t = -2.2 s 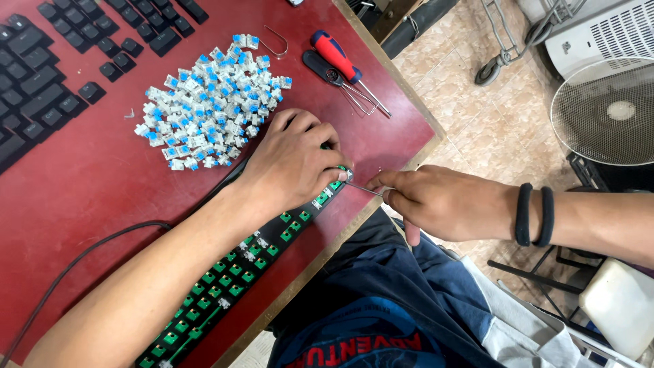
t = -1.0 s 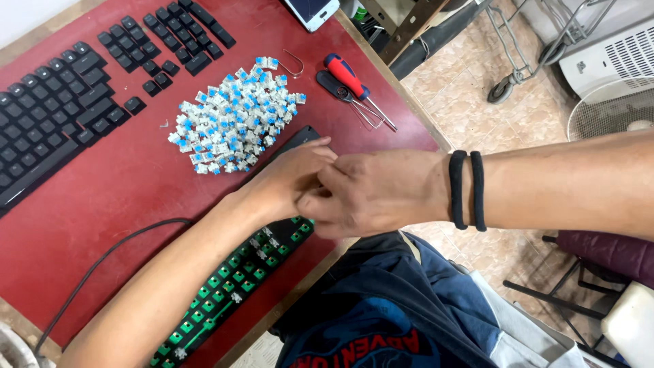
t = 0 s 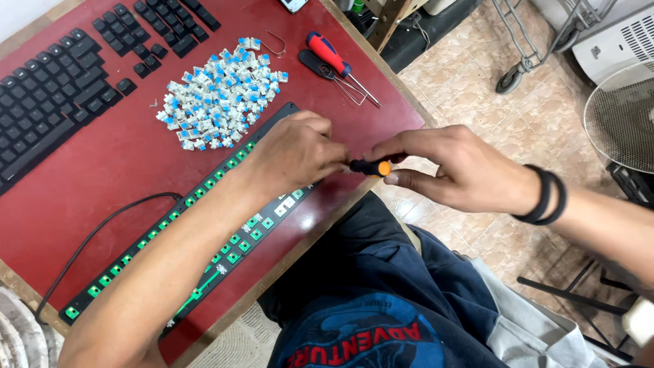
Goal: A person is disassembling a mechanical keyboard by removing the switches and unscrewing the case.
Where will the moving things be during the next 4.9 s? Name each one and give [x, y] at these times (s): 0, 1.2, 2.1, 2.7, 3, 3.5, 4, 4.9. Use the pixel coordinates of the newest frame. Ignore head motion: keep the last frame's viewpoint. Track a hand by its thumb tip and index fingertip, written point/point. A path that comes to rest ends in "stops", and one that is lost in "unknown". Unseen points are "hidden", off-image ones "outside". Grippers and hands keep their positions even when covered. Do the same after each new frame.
orange and dark blue screwdriver: [366, 167] [328, 126] [305, 175] [360, 199] [390, 171] [324, 122] [301, 188] [368, 141]
left hand: [350, 167]/[342, 160] [313, 182]/[321, 153] [317, 170]/[312, 172] [344, 168]/[328, 169] [309, 171]/[302, 140] [302, 179]/[306, 147] [303, 168]/[315, 161] [346, 157]/[344, 154]
right hand: [389, 179]/[369, 159] [338, 136]/[339, 146] [311, 191]/[289, 159] [342, 215]/[348, 184] [383, 180]/[383, 169] [340, 133]/[336, 141] [326, 232]/[338, 225] [358, 153]/[368, 122]

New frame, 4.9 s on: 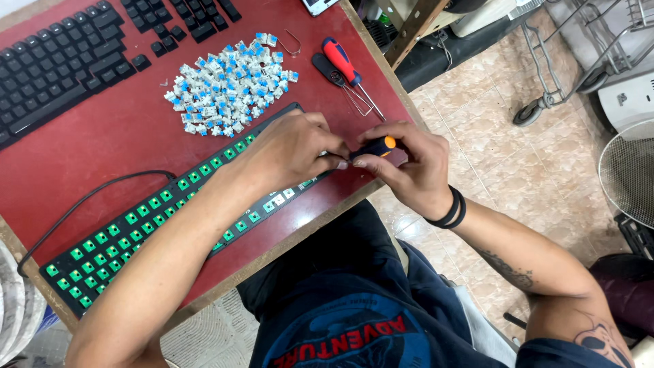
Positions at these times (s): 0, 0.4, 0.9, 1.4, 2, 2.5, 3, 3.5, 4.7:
orange and dark blue screwdriver: [368, 150] [357, 136] [384, 139] [417, 142] [460, 172] [424, 143] hidden hidden [345, 99]
black keyboard switch plate: [192, 213] [193, 215] [192, 215] [192, 208] [201, 226] [191, 216] [191, 216] [191, 216] [206, 212]
green keyboard circuit board: [192, 215] [193, 217] [192, 217] [192, 210] [201, 228] [192, 217] [192, 217] [192, 217] [205, 213]
left hand: [346, 162]/[344, 159] [341, 158]/[339, 151] [312, 171]/[313, 171] [320, 161]/[319, 169] [337, 166]/[333, 166] [370, 121]/[364, 125] [354, 121]/[346, 129] [173, 198]/[171, 194] [113, 285]/[61, 274]
right hand: [356, 160]/[370, 131] [355, 144]/[356, 123] [324, 186]/[322, 199] [440, 139]/[452, 170] [468, 174]/[484, 196] [386, 146]/[393, 126] [359, 128]/[357, 126] [347, 71]/[347, 67] [337, 108]/[332, 76]

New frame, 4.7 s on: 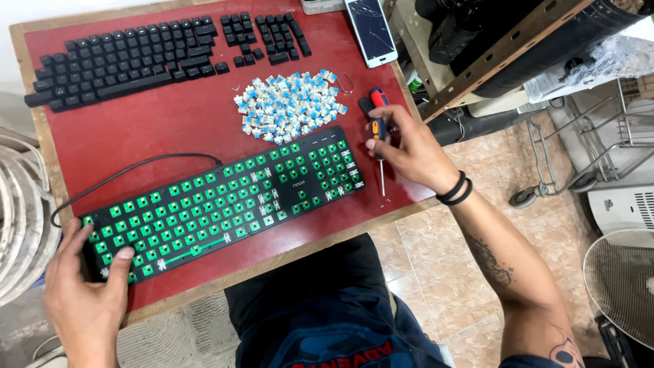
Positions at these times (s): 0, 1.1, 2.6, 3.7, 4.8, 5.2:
orange and dark blue screwdriver: [379, 137] [362, 141] stops
black keyboard switch plate: [225, 208] [249, 212] [250, 214] [249, 214] [231, 225] [193, 190]
green keyboard circuit board: [225, 208] [249, 212] [247, 216] [252, 218] stops
left hand: [126, 251]/[85, 227] [125, 249]/[125, 241] [147, 267]/[126, 252] [162, 311]/[86, 239] [105, 311]/[77, 245] [8, 270]/[17, 227]
right hand: [371, 143]/[373, 116] [343, 173]/[336, 162] [255, 198]/[251, 188] [248, 196]/[256, 180] [373, 165]/[353, 148] [359, 142]/[345, 138]

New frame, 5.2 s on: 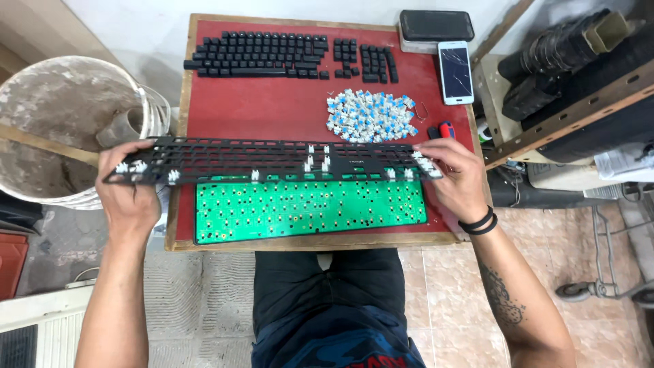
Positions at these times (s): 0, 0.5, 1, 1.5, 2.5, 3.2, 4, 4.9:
black keyboard switch plate: [274, 162] [214, 96] [221, 109] [235, 111] [228, 106] stops
left hand: [137, 171]/[149, 146] [88, 91]/[86, 102] [108, 98]/[100, 94] [131, 109]/[116, 100] [243, 207]/[232, 176] [300, 236]/[295, 180] [299, 239]/[298, 184] [270, 250]/[263, 176]
right hand: [426, 159]/[415, 152] [335, 101]/[345, 116] [318, 105]/[328, 110] [397, 119]/[396, 122] [357, 168]/[354, 163] [308, 159]/[316, 169] [309, 162]/[306, 168] [309, 171]/[306, 170]

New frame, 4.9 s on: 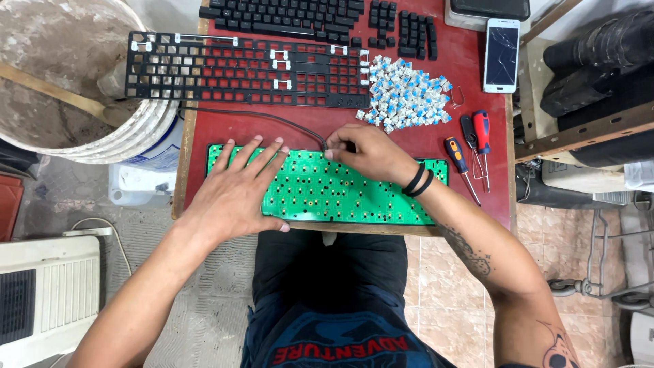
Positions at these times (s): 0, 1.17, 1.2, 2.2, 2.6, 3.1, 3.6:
green keyboard circuit board: [327, 186] [335, 186] [334, 186] [332, 186] [327, 182] [319, 181] [327, 171]
left hand: [284, 231]/[284, 154] [257, 225]/[245, 143] [256, 225]/[245, 143] [250, 229]/[247, 143] [221, 168]/[211, 120] [207, 155]/[200, 111] [215, 139]/[213, 104]
right hand: [332, 153]/[329, 151] [331, 153]/[338, 154] [331, 153]/[338, 155] [424, 171]/[422, 169] [425, 163]/[419, 160] [419, 163]/[418, 155] [423, 149]/[426, 143]

